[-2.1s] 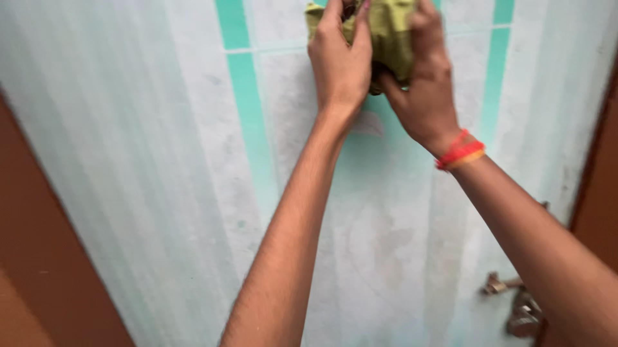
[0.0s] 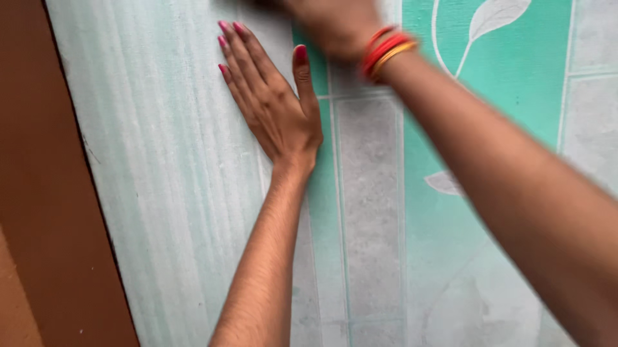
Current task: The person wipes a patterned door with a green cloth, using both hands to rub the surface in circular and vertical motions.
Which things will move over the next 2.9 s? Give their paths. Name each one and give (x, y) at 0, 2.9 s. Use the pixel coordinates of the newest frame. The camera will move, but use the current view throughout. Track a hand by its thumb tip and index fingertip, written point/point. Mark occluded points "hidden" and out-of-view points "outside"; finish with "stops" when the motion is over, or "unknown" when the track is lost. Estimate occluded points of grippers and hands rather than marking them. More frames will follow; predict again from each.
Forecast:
left hand: (304, 57)/(240, 25) (243, 97)/(200, 62)
right hand: (288, 22)/(269, 4) (266, 10)/(261, 9)

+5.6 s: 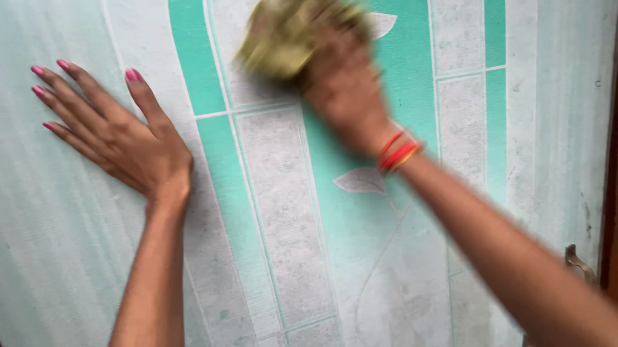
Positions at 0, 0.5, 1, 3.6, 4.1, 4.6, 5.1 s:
green cloth: (295, 37) (162, 30) outside hidden hidden hidden (221, 98)
left hand: (134, 80)/(62, 68) (156, 78)/(76, 58) (268, 24)/outside (326, 51)/(300, 16) (325, 53)/(300, 13) (296, 65)/(234, 37) (269, 84)/(220, 55)
right hand: (309, 86)/(305, 57) (209, 59)/(207, 36) outside unknown

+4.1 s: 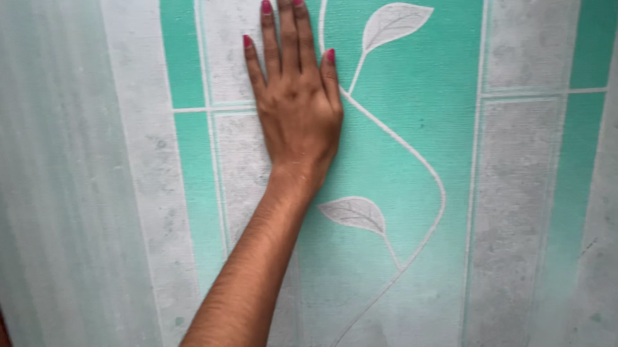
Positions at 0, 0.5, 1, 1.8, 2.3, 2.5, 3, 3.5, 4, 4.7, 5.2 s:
green cloth: hidden hidden (199, 94) (54, 56) (306, 12) (218, 31) outside (177, 125) (267, 137) (101, 233) (20, 214)
left hand: (325, 54)/(298, 4) (284, 65)/(214, 28) (251, 84)/(205, 48) (152, 23)/outside (342, 34)/outside unknown

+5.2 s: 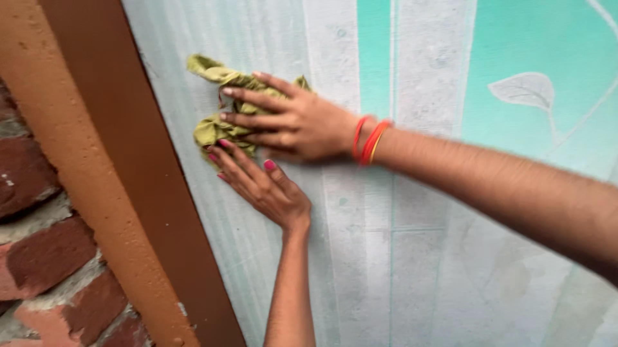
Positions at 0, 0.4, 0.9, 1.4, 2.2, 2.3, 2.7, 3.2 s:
green cloth: (237, 108) (209, 95) (197, 89) (182, 69) (217, 22) outside outside outside
left hand: (271, 164)/(222, 143) (268, 156)/(229, 137) (271, 171)/(217, 152) (274, 175)/(215, 155) (280, 172)/(224, 146) (282, 172)/(229, 144) (290, 152)/(245, 131) (346, 73)/(302, 44)
right hand: (260, 142)/(236, 133) (239, 107)/(216, 89) (234, 108)/(203, 94) (226, 90)/(194, 65) (268, 39)/(245, 13) (271, 36)/outside (309, 20)/outside (370, 9)/outside

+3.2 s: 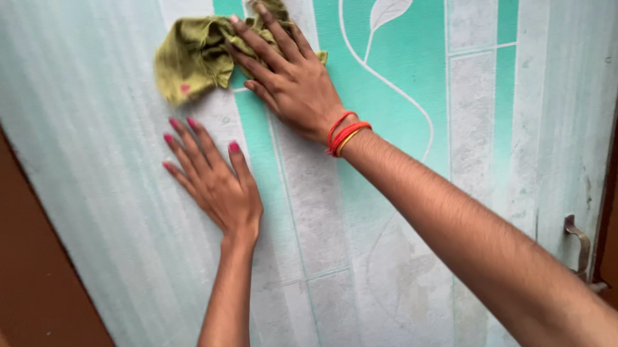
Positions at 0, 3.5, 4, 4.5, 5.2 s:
green cloth: (220, 50) (299, 47) (298, 46) (298, 45) (331, 4)
left hand: (234, 147)/(191, 125) (359, 84)/(309, 52) (361, 84)/(313, 52) (330, 51)/(311, 25) (342, 39)/outside
right hand: (247, 95)/(231, 63) (342, 69)/(330, 55) (350, 49)/(348, 38) (373, 50)/(372, 14) (415, 55)/(423, 12)

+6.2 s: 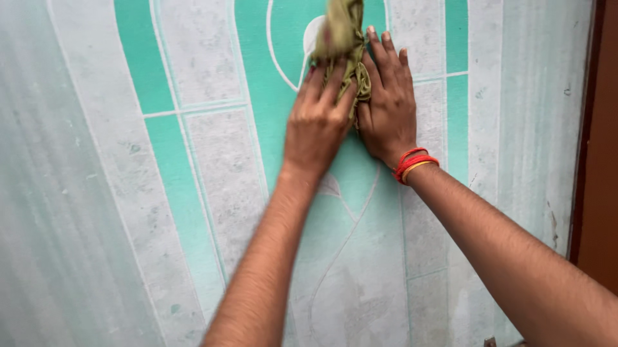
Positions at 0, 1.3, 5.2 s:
green cloth: (344, 50) hidden (589, 43)
left hand: (342, 104)/(349, 79) (363, 104)/(337, 51) (493, 21)/(482, 40)

